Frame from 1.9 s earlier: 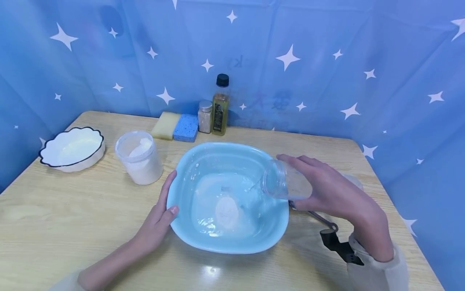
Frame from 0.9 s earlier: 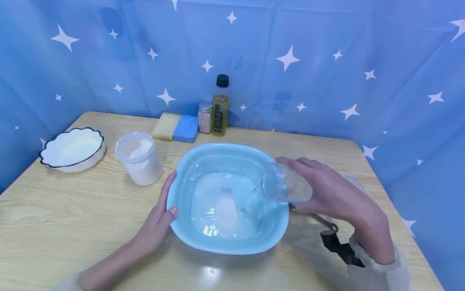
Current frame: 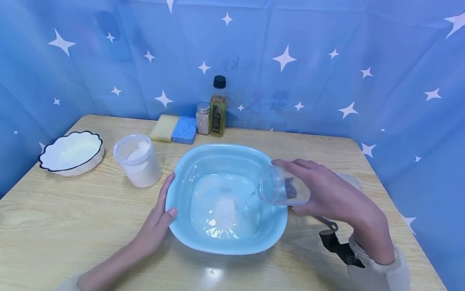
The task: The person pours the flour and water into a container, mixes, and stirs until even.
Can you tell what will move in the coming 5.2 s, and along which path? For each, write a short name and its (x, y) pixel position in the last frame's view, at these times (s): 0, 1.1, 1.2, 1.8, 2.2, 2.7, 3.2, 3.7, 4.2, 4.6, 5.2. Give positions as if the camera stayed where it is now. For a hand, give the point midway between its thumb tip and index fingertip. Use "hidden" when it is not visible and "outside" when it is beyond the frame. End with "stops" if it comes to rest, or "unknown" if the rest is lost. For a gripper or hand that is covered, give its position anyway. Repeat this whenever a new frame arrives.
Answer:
clear plastic cup: (283, 186) (303, 170) (307, 167) (314, 149) (312, 146) (298, 142) (296, 140) stops
dark metal spoon: (312, 215) (312, 215) (312, 215) (312, 215) (312, 215) (312, 215) (312, 215) (312, 215) (303, 213) (302, 210) (312, 198)
right hand: (290, 184) (303, 166) (307, 161) (321, 137) (322, 135) (311, 130) (312, 133) (325, 213) (325, 224) (328, 219) (352, 201)

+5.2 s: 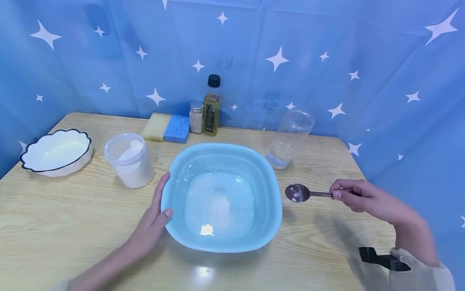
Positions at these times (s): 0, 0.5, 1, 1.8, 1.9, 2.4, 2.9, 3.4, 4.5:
dark metal spoon: (315, 194) (296, 178) (239, 186) (238, 188) (240, 186) (247, 178) (237, 184) (252, 172) (254, 171)
right hand: (342, 198) (325, 186) (260, 180) (250, 179) (251, 176) (257, 169) (249, 173) (262, 164) (265, 166)

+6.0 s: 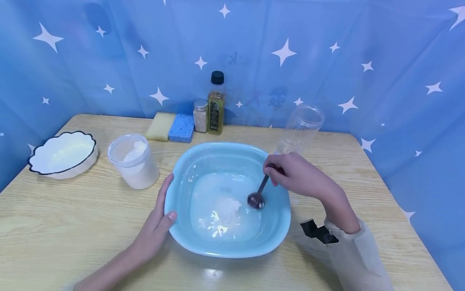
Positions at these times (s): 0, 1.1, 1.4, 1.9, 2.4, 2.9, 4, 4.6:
dark metal spoon: (264, 184) (260, 192) (246, 204) (251, 178) (262, 197) (252, 185) (257, 200) (261, 196)
right hand: (270, 175) (267, 181) (258, 187) (265, 171) (270, 184) (265, 174) (264, 188) (267, 185)

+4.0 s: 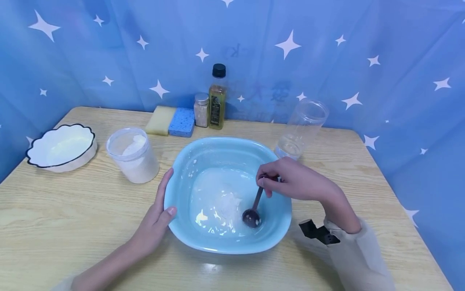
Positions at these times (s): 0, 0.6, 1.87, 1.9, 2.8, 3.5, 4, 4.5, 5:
dark metal spoon: (259, 197) (263, 194) (253, 186) (254, 187) (255, 193) (241, 201) (240, 200) (244, 203) (255, 193)
right hand: (265, 186) (269, 183) (261, 178) (264, 176) (262, 180) (253, 185) (253, 184) (254, 187) (263, 179)

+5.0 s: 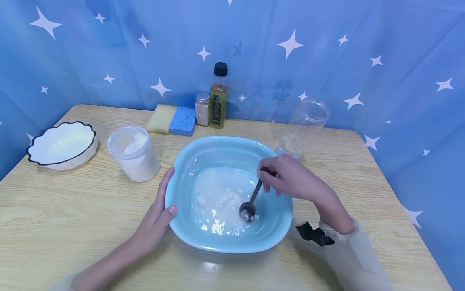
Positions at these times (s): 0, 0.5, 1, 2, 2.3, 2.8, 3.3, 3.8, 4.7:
dark metal spoon: (256, 192) (232, 191) (255, 175) (227, 192) (235, 176) (260, 178) (262, 178) (244, 203) (264, 193)
right hand: (264, 179) (245, 179) (267, 166) (241, 181) (250, 168) (273, 166) (273, 166) (252, 190) (272, 179)

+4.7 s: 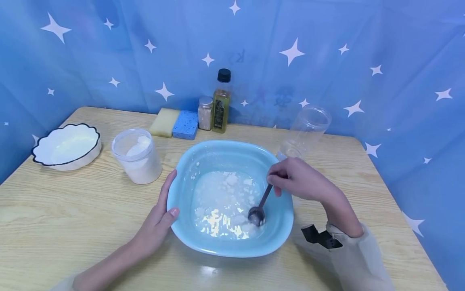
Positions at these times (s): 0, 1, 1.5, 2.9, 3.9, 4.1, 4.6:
dark metal spoon: (265, 196) (257, 198) (257, 195) (254, 181) (233, 197) (243, 186) (248, 202)
right hand: (274, 183) (269, 183) (268, 183) (268, 170) (249, 185) (259, 177) (262, 189)

